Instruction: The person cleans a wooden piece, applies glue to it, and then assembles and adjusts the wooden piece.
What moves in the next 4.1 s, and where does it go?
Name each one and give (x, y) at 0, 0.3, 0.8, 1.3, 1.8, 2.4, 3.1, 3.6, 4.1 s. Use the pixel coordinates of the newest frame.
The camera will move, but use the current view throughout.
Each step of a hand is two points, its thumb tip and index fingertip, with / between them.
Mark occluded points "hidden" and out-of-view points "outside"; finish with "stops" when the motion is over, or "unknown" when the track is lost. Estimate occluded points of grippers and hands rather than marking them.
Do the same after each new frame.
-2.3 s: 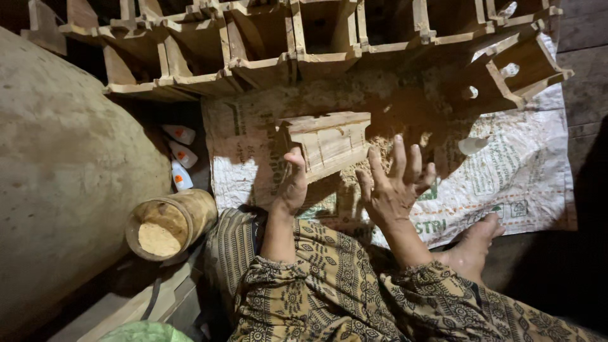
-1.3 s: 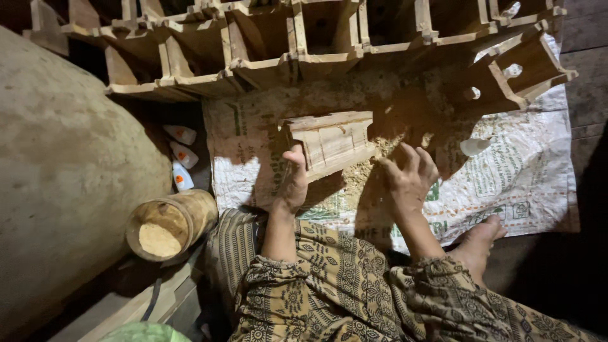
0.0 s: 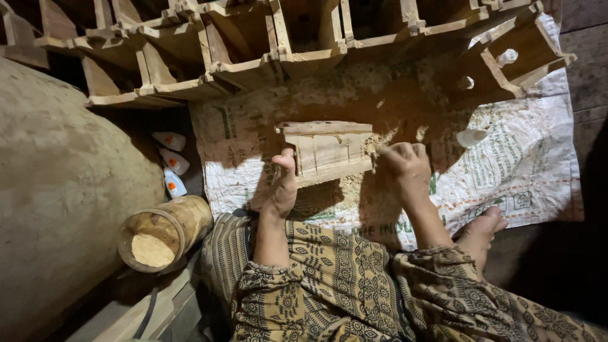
left hand: (274, 162)/(275, 142) (285, 163)/(293, 147) (279, 162)/(291, 146) (279, 165)/(279, 145) (284, 168)/(283, 147) (280, 171)/(279, 150) (284, 169)/(282, 152) (287, 168)/(277, 154) (291, 171)/(307, 159)
right hand: (388, 162)/(380, 150) (381, 164)/(382, 163) (362, 173)/(374, 155) (371, 166)/(380, 152) (374, 165)/(380, 150) (361, 170)/(375, 148) (388, 171)/(388, 171) (358, 173)/(373, 154) (361, 171)/(372, 152)

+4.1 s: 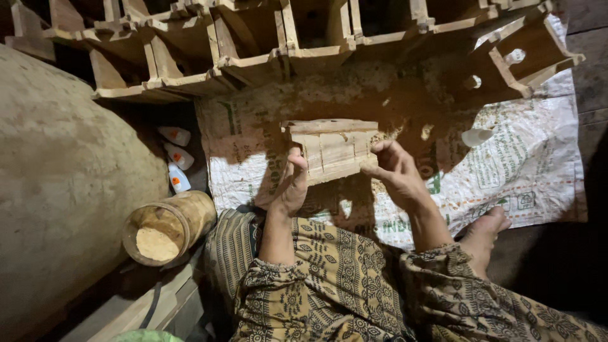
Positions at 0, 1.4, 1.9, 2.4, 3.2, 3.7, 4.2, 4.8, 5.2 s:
small white glue bottle: (476, 137) (476, 137) (476, 137) (476, 137) (463, 141) (343, 193) (329, 199) (325, 202) (322, 201)
left hand: (293, 168)/(310, 157) (296, 168)/(308, 155) (292, 163)/(304, 149) (296, 162)/(313, 166) (285, 157)/(298, 140) (287, 154)/(299, 136) (292, 155)/(305, 138) (290, 153)/(305, 135) (284, 152)/(303, 132)
right hand: (364, 169)/(376, 150) (367, 167)/(377, 148) (379, 165)/(384, 148) (368, 171)/(387, 136) (450, 146)/(455, 151) (348, 200)/(348, 185) (341, 203)/(338, 193) (340, 207)/(333, 198) (340, 207)/(330, 198)

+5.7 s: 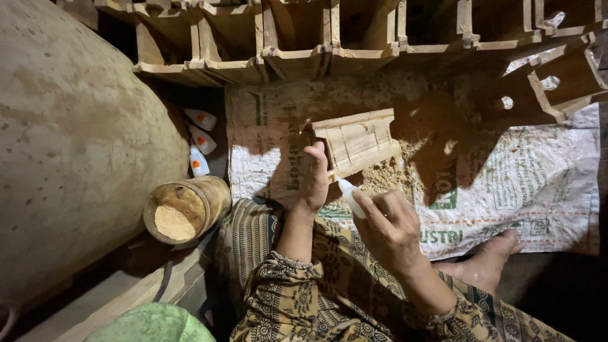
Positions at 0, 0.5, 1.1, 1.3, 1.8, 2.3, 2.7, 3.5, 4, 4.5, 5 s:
grooved wooden box: (353, 143) (352, 143) (351, 145) (351, 144) (351, 145) (352, 145) (349, 145) (348, 153) (365, 167) (373, 148) (332, 145)
small white glue bottle: (351, 198) (367, 191) (383, 184) (388, 182) (400, 178) (408, 173) (421, 167) (466, 170) stops
left hand: (314, 152)/(327, 134) (312, 155)/(323, 140) (312, 154)/(325, 137) (311, 154)/(325, 136) (311, 157)/(322, 137) (309, 153)/(331, 148) (308, 158)/(320, 142) (293, 147)/(309, 167) (356, 173)/(345, 162) (334, 201)/(323, 171) (319, 158)/(322, 161)
right hand: (362, 206)/(356, 198) (371, 198)/(368, 190) (386, 189)/(384, 183) (390, 186)/(390, 181) (401, 180)/(401, 176) (409, 176)/(409, 171) (419, 172)/(423, 166) (458, 182)/(475, 173) (471, 187)/(492, 168) (432, 167)/(417, 163) (409, 177)/(416, 160)

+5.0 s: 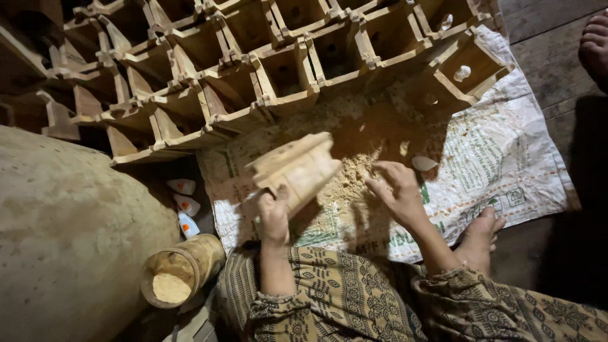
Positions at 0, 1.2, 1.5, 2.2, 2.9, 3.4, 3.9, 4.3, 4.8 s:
grooved wooden box: (295, 175) (321, 189) (321, 191) (321, 192) (315, 189) (322, 193) stops
left hand: (286, 189)/(292, 190) (301, 186)/(290, 212) (305, 188)/(294, 215) (299, 188)/(294, 208) (290, 189)/(288, 203) (303, 191)/(297, 214) (302, 191)/(296, 212) (300, 188)/(293, 206) (298, 188)/(284, 209)
right hand: (370, 184)/(373, 167) (367, 170)/(370, 171) (359, 181)/(361, 169) (371, 167)/(367, 158) (359, 178)/(361, 178) (360, 176)/(367, 168) (366, 167)/(368, 160) (370, 177)/(370, 176) (363, 170)/(362, 171)

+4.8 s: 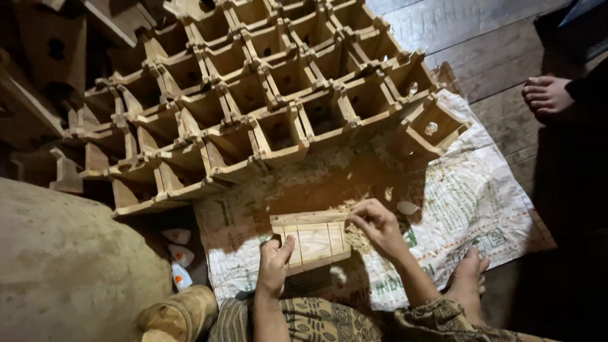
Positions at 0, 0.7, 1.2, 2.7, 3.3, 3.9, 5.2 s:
left hand: (292, 236)/(278, 257) (291, 238)/(286, 256) (293, 241)/(292, 253) (290, 234)/(283, 259) (296, 237)/(284, 262) stops
right hand: (351, 218)/(351, 219) (355, 219)/(355, 216) (347, 228)/(354, 216) (351, 218)/(355, 218) (326, 238)/(330, 216) (331, 239)/(338, 218) (327, 242)/(330, 218)

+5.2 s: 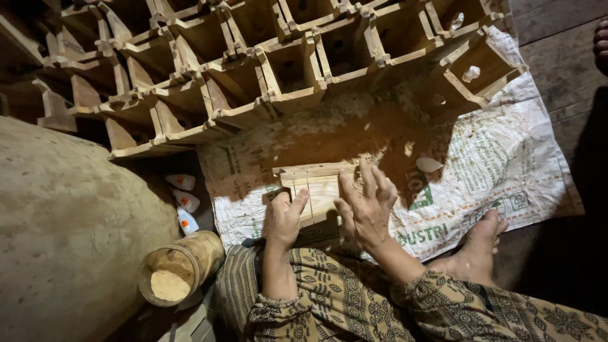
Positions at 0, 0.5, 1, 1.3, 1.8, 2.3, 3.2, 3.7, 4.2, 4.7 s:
left hand: (307, 191)/(293, 217) (306, 190)/(292, 215) (306, 191)/(292, 216) (306, 191)/(293, 216) (300, 200)/(297, 208) (297, 198)/(294, 196) (300, 198)/(296, 189) (300, 198)/(293, 187) (295, 199)/(289, 189) (301, 191)/(294, 186)
right hand: (337, 198)/(342, 173) (345, 200)/(346, 181) (341, 198)/(347, 175) (348, 194)/(349, 180) (367, 186)/(371, 175) (354, 169)/(359, 172) (329, 202)/(336, 176) (347, 197)/(355, 174) (334, 211)/(337, 187) (334, 198)/(340, 172)

